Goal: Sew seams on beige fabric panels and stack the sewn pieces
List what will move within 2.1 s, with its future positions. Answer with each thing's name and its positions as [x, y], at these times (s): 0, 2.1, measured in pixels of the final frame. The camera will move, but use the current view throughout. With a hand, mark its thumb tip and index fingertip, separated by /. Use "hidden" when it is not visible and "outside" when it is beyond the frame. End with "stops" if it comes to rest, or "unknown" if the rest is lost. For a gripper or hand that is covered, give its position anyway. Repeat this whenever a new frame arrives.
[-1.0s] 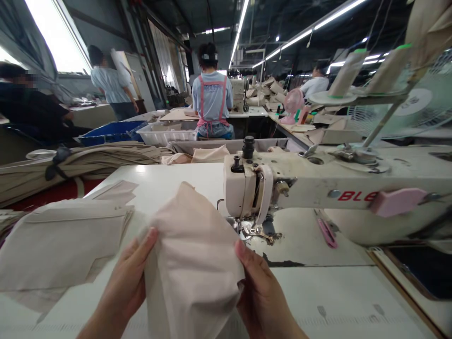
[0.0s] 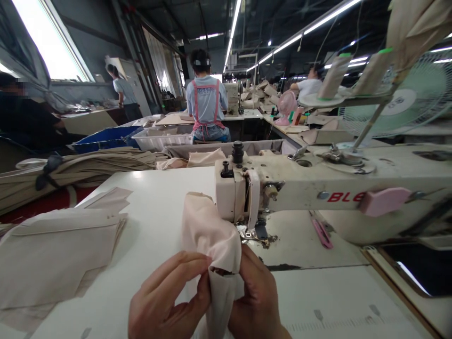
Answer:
beige sewn fabric piece: [214, 254] [208, 273]
left hand: [203, 273]/[211, 272] [236, 246]/[232, 247]
right hand: [216, 279]/[215, 276] [242, 300]/[234, 286]

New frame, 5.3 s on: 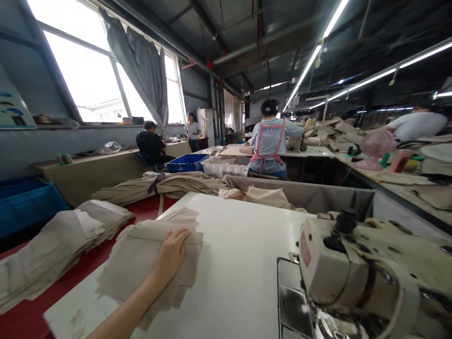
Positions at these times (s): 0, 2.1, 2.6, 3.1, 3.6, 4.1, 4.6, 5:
beige fabric panels: [145, 262] hidden outside outside outside outside outside outside

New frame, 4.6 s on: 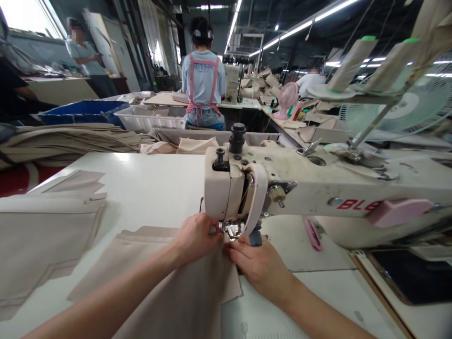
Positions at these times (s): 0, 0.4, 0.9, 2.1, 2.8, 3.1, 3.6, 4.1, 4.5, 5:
beige fabric panels: [173, 287] [174, 281] [159, 270] [159, 266] [162, 239] [162, 226] [179, 295] [186, 307] [185, 296] [192, 288]
right hand: [230, 256]/[223, 255] [230, 245]/[223, 250] [229, 247]/[222, 252] [231, 288]/[224, 285] [235, 266]/[220, 255] [235, 264]/[220, 245] [227, 315]/[220, 286] [225, 269]/[223, 256] [218, 293]/[216, 270] [224, 326]/[230, 286]

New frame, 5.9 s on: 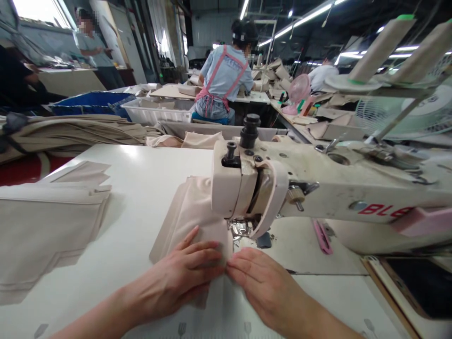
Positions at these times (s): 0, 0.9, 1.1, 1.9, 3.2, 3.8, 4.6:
beige fabric panels: [192, 231] [173, 259] [172, 265] [171, 255] [165, 236] [162, 240] [164, 223]
left hand: [206, 285]/[229, 274] [202, 262]/[211, 240] [203, 277]/[214, 252] [234, 241]/[236, 244] unknown
right hand: [246, 282]/[223, 272] [255, 309]/[235, 281] [232, 306]/[225, 286] [237, 251]/[230, 250] [236, 262]/[224, 243] [242, 293]/[224, 266] [241, 274]/[227, 244]

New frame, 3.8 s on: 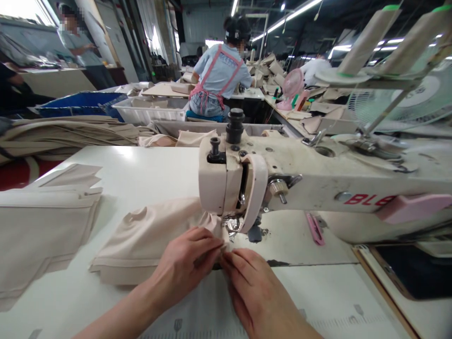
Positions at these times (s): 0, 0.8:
beige fabric panels: [155, 240] [157, 223]
left hand: [218, 249]/[226, 251] [218, 236]/[224, 240]
right hand: [236, 288]/[219, 262] [236, 269]/[221, 240]

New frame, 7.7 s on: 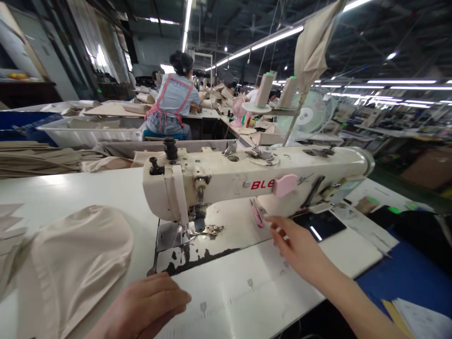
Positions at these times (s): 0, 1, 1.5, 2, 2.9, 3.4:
pink thread snips: [257, 216] [209, 289] [251, 213] stops
thin sewing thread: hidden [190, 286] hidden hidden [176, 225] [177, 226]
left hand: [177, 306]/[191, 305] [184, 292]/[189, 298] unknown
right hand: [276, 242]/[275, 237] [202, 291]/[199, 289] [247, 213]/[246, 203] [250, 215]/[246, 206] [248, 214]/[245, 209] [248, 215]/[245, 210]

